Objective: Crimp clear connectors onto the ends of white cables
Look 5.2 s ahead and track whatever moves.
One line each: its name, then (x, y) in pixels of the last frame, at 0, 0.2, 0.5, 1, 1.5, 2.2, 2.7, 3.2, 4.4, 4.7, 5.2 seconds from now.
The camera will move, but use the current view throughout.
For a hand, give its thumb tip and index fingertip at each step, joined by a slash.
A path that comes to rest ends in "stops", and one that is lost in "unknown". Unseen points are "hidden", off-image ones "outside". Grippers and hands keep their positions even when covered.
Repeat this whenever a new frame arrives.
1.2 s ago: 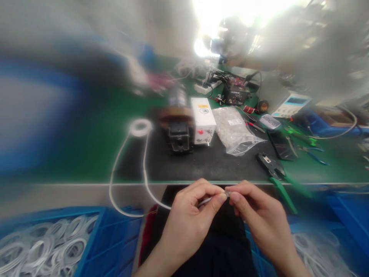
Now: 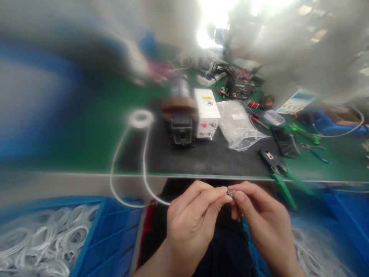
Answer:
white coiled cable: (145, 178) (144, 179) (144, 179) (144, 177) (143, 177) (139, 174) (138, 175) (139, 175) (132, 182) stops
clear plastic connector: (231, 193) (231, 194) (229, 193) (226, 193) (195, 171) (181, 165) (177, 168) (179, 170) (183, 144) stops
left hand: (221, 200)/(229, 192) (220, 200)/(229, 192) (219, 199)/(228, 192) (220, 200)/(225, 190) (193, 178)/(188, 166) (163, 166)/(173, 155) (172, 170)/(176, 166) (173, 172)/(177, 168) (177, 189)/(178, 182) (176, 189)/(177, 181) (175, 190)/(175, 180)
right hand: (234, 195)/(228, 194) (233, 194)/(228, 194) (232, 193)/(226, 194) (227, 192)/(223, 195) (205, 193)/(203, 192) (180, 192)/(181, 199) (177, 197)/(182, 207) (177, 196)/(180, 205) (183, 156)/(180, 160) (182, 155)/(180, 160) (182, 148)/(180, 154)

